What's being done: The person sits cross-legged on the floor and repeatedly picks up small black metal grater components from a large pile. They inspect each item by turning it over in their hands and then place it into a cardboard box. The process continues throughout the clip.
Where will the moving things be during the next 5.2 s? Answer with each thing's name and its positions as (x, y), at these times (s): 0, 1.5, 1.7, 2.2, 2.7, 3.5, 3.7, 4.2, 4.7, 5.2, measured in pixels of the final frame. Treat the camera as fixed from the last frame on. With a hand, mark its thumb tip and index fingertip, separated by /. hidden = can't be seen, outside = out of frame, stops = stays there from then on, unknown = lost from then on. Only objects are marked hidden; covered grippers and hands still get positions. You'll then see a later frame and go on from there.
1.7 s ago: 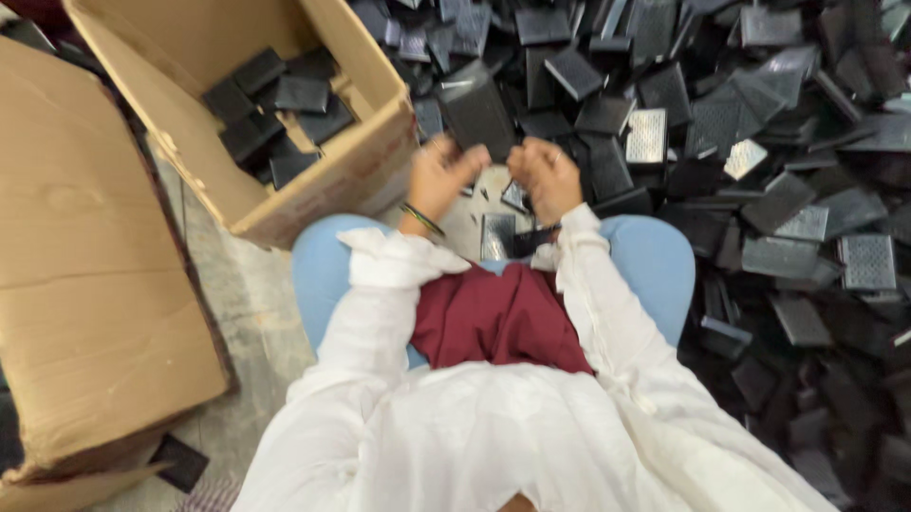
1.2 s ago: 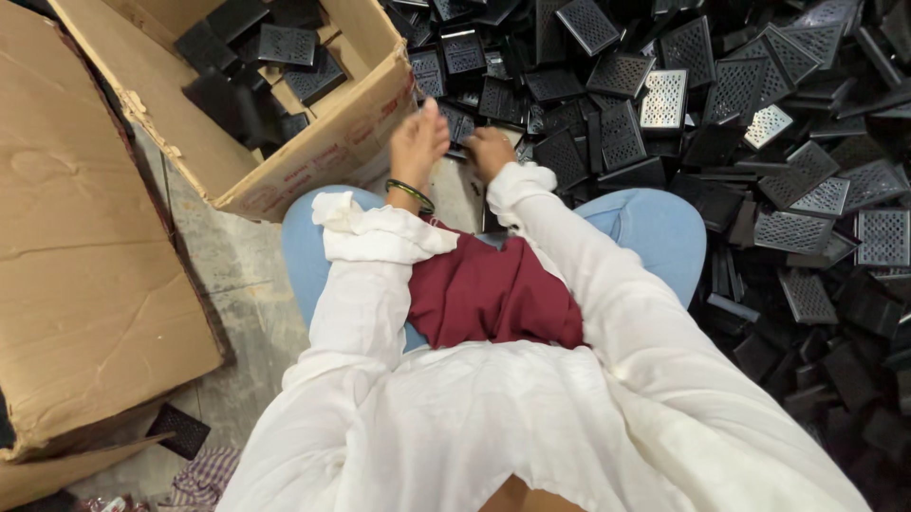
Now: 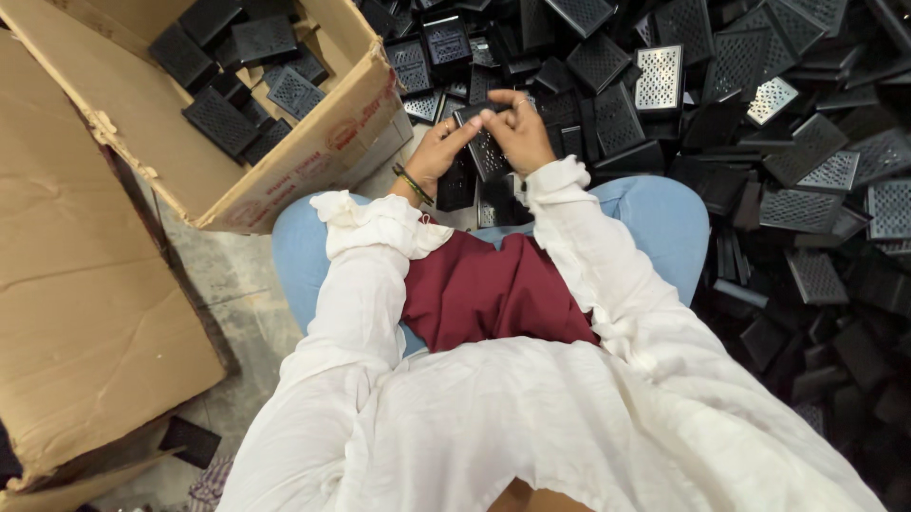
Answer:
black perforated grater: (484, 141) (460, 97) (480, 81) outside (229, 37) stops
black perforated grater: (498, 206) (498, 206) (498, 206) (473, 187) (496, 203) (433, 133) (437, 136) (443, 149) (447, 161) (457, 168)
left hand: (470, 112)/(473, 123) (463, 102)/(462, 95) (482, 127)/(477, 115) (302, 8)/(345, 11) (451, 106)/(452, 105) (446, 107)/(430, 101) (440, 110)/(440, 109) (435, 115)/(441, 115) (450, 122)/(447, 117) (474, 113)/(478, 120)
right hand: (483, 112)/(489, 93) (494, 118)/(493, 108) (510, 104)/(515, 94) (465, 202)/(457, 147) (489, 188)/(486, 176) (452, 170)/(453, 135) (505, 110)/(509, 86) (482, 15)/outside (527, 85)/(523, 43) (464, 152)/(479, 115)

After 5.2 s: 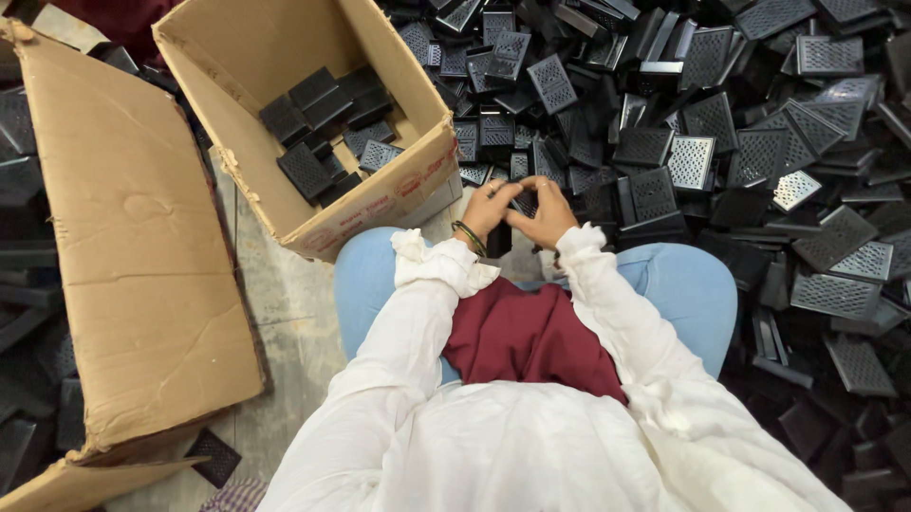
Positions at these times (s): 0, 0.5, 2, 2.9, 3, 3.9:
black perforated grater: (503, 228) (507, 210) hidden hidden hidden hidden
black perforated grater: hidden hidden hidden (515, 215) (520, 215) (437, 211)
left hand: (521, 184)/(523, 191) (481, 153)/(511, 168) unknown
right hand: (508, 217)/(524, 186) (501, 223)/(509, 196) (550, 197)/(554, 189) (741, 334)/(753, 328) (730, 384)/(732, 380) (638, 395)/(638, 388)

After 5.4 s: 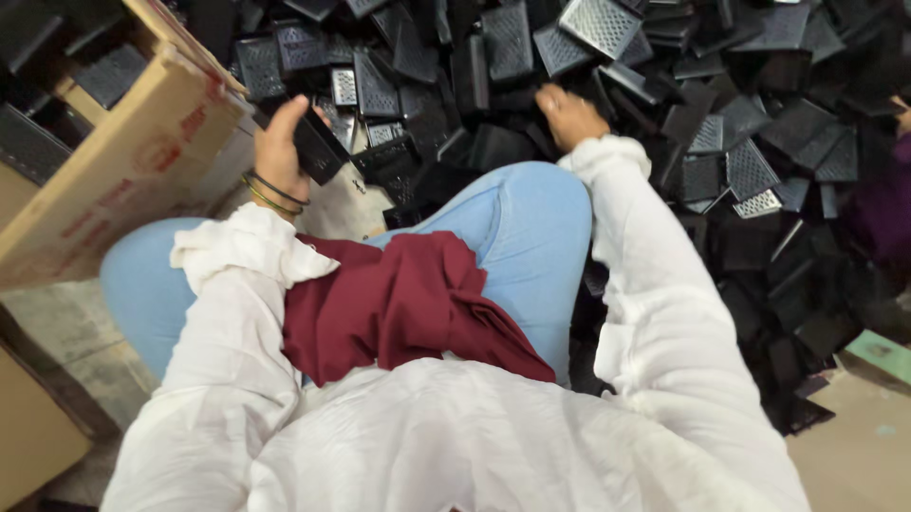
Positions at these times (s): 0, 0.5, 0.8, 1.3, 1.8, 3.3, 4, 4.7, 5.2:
black perforated grater: (307, 139) (341, 155) (347, 171) (356, 120) (338, 137) (387, 108) hidden hidden hidden
black perforated grater lid: hidden (490, 47) (372, 133) (358, 115) (339, 133) (387, 108) hidden hidden hidden
left hand: (294, 100)/(306, 106) (339, 116)/(343, 109) (356, 116)/(358, 127) (319, 95)/(341, 104) (281, 92)/(330, 86) (376, 141)/(375, 123) (284, 90)/(293, 83) (301, 97)/(324, 108) (308, 91)/(322, 107)
right hand: (544, 103)/(534, 92) (476, 25)/(489, 12) (362, 102)/(387, 80) (346, 145)/(371, 95) (328, 164)/(344, 114) (403, 74)/(398, 73) (343, 131)/(343, 124) (345, 156)/(344, 144) (408, 57)/(404, 13)

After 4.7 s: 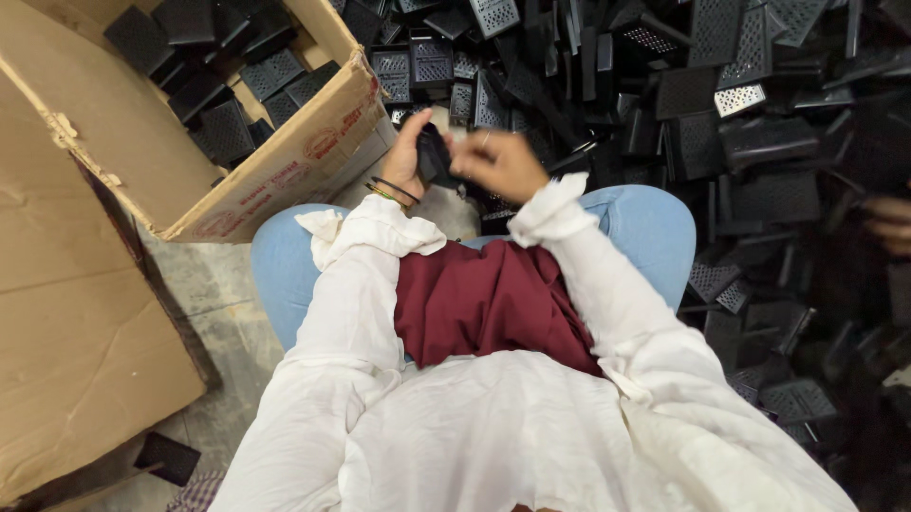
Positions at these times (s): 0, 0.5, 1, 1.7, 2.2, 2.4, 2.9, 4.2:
black perforated grater: (434, 156) (435, 160) (447, 154) (441, 138) (442, 147) (437, 151) (446, 107) hidden
black perforated grater lid: hidden (518, 59) (459, 122) (441, 135) (442, 144) (437, 148) (446, 107) hidden
left hand: (423, 106)/(437, 118) (428, 102)/(436, 117) (445, 111)/(461, 105) (381, 93)/(436, 95) (424, 105)/(438, 93) (431, 106)/(439, 94) (442, 114)/(452, 107) (460, 127)/(469, 136)
right hand: (459, 163)/(459, 152) (527, 78)/(532, 38) (457, 147)/(480, 115) (439, 172)/(452, 143) (435, 174)/(446, 145) (443, 162)/(447, 140) (476, 136)/(469, 126) (496, 115)/(495, 105)

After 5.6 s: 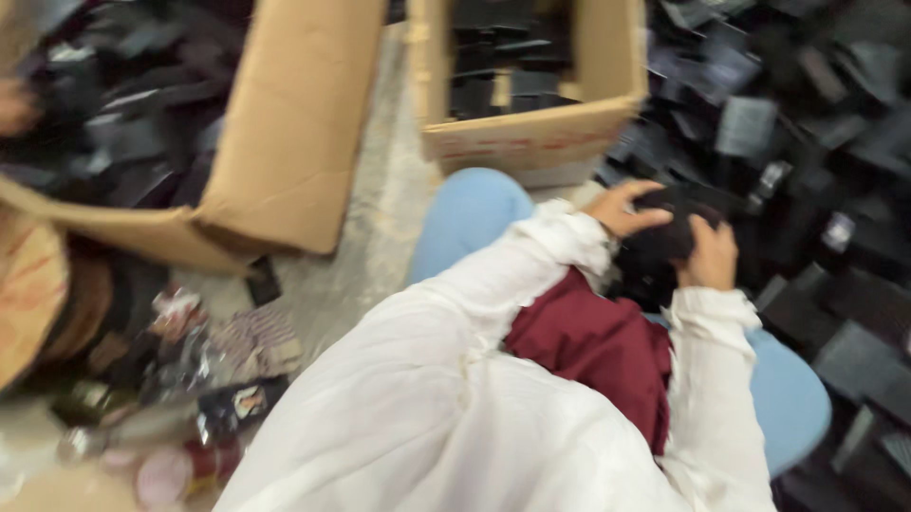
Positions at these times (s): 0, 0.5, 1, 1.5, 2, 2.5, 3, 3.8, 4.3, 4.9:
black perforated grater: (672, 220) (687, 206) (676, 214) (654, 226) (638, 232) (618, 229) (594, 224) (616, 204) (614, 220) (552, 74)
left hand: (669, 218)/(665, 191) (675, 182)/(662, 199) (688, 198)/(680, 207) (680, 184)/(696, 187) (619, 182)/(656, 196) (621, 210)/(633, 194) (605, 187)/(608, 195) (616, 200)/(622, 199) (604, 212)/(595, 205) (584, 136)/(582, 106)
right hand: (694, 220)/(694, 209) (679, 230)/(690, 211) (654, 230)/(676, 230) (638, 235)/(660, 223) (619, 246)/(646, 233) (601, 243)/(626, 231) (577, 237)/(601, 221) (628, 221)/(636, 210) (656, 213)/(650, 205) (793, 260)/(808, 267)

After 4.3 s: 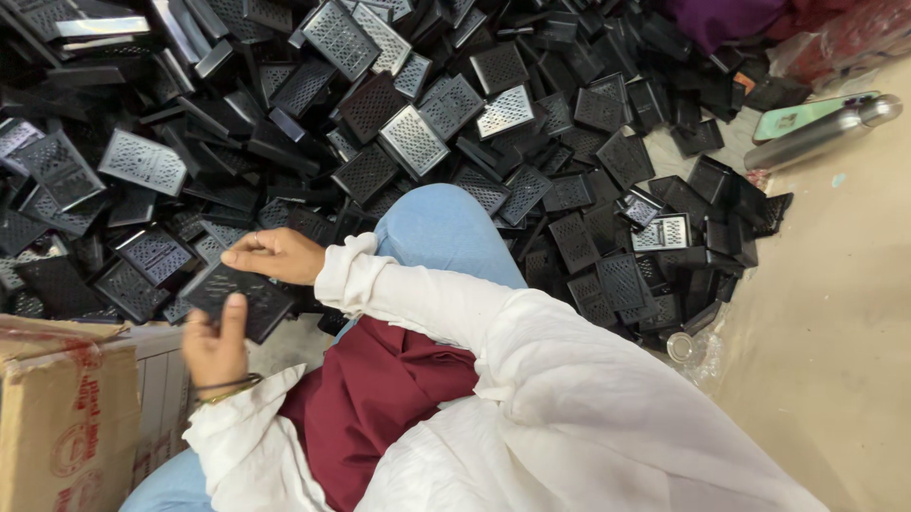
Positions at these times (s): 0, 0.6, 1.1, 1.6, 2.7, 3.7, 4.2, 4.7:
black perforated grater: (238, 297) outside hidden hidden hidden hidden hidden hidden
black perforated grater: hidden hidden hidden (238, 298) (229, 295) (233, 300) (201, 283) outside
left hand: (226, 306)/(217, 312) (67, 381)/(1, 395) (235, 277)/(217, 268) (205, 289)/(179, 278) (127, 314)/(187, 263) (215, 279)/(186, 263) (164, 285)/(163, 274) (192, 288)/(187, 282)
right hand: (232, 259)/(225, 257) (311, 137)/(320, 127) (280, 105)/(289, 107) (220, 160)/(226, 143) (234, 327)/(225, 287) (238, 311)/(224, 286) (254, 253)/(247, 243) (228, 215)/(188, 181)

